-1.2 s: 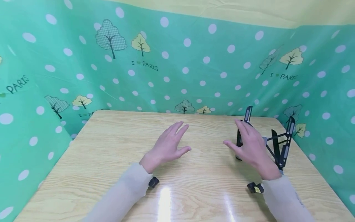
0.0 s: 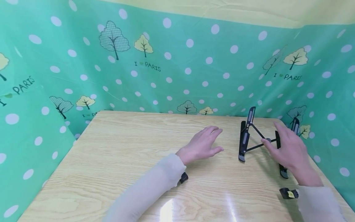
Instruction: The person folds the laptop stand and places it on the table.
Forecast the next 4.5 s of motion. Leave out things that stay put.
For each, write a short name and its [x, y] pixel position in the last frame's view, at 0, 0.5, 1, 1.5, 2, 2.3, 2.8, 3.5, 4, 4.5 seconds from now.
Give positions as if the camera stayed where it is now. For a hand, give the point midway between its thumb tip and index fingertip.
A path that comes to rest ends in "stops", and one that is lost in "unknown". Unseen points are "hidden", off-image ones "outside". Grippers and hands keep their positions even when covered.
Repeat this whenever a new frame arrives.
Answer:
left hand: [222, 140] [234, 141] [242, 141] [246, 136] [246, 135] [246, 135] [246, 134] [245, 134] [244, 134] [241, 134]
right hand: [269, 131] [282, 134] [291, 136] [293, 138] [293, 140] [291, 142] [291, 142] [290, 142] [289, 142] [286, 142]

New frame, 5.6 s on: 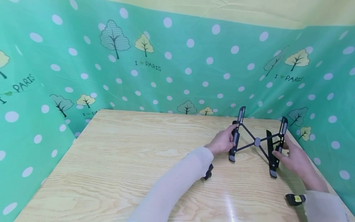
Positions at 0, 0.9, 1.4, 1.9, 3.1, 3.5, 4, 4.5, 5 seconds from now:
black folding laptop stand: [257, 142] [252, 141] [249, 140] [246, 140] [238, 138] [235, 138] [231, 137] [228, 137] [224, 137]
left hand: [236, 135] [231, 135] [227, 134] [224, 134] [216, 134] [213, 134] [209, 134] [206, 134] [202, 134]
right hand: [279, 142] [274, 141] [270, 140] [267, 139] [258, 137] [255, 137] [251, 136] [248, 136] [244, 135]

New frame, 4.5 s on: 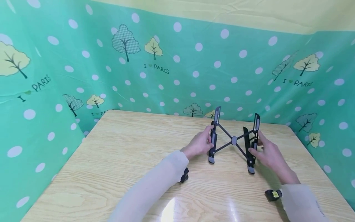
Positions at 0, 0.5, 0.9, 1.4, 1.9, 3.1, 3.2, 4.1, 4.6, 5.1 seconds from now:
black folding laptop stand: [234, 141] [230, 140] [227, 139] [222, 139] [218, 138] [208, 137] [207, 137] [200, 137] [197, 137] [194, 137]
left hand: [212, 136] [208, 136] [205, 136] [200, 136] [196, 135] [186, 135] [185, 135] [178, 135] [174, 135] [171, 135]
right hand: [254, 139] [251, 139] [247, 138] [243, 137] [238, 136] [227, 134] [226, 134] [218, 134] [215, 134] [212, 134]

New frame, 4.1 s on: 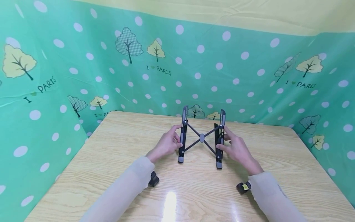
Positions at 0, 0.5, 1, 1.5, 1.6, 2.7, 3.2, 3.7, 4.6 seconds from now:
black folding laptop stand: [202, 138] [199, 138] [196, 138] [194, 138] [194, 138] [194, 138] [193, 138] [193, 138] [191, 135]
left hand: [180, 136] [176, 136] [173, 136] [171, 136] [170, 135] [170, 133] [171, 133] [170, 133] [175, 135]
right hand: [220, 135] [217, 135] [214, 135] [212, 135] [212, 134] [213, 135] [213, 135] [213, 136] [204, 137]

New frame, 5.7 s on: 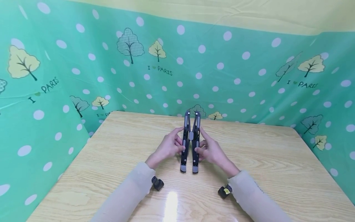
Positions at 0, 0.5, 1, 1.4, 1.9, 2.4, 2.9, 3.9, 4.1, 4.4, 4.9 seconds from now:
left hand: [182, 139] [184, 139] [185, 140] [185, 140] [184, 144] [185, 158] [186, 164] [185, 164] [183, 162] [182, 160] [181, 159]
right hand: [196, 139] [194, 139] [194, 140] [194, 139] [200, 127] [198, 113] [192, 111] [190, 117] [192, 117] [196, 118] [200, 119]

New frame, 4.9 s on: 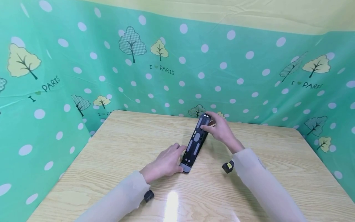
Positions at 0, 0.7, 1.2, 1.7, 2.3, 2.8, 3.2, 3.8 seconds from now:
left hand: [183, 160] [181, 158] [182, 162] [180, 159] [175, 155] [174, 150] [174, 147] [169, 149]
right hand: [202, 119] [207, 121] [208, 122] [209, 123] [214, 128] [217, 133] [217, 136] [224, 134]

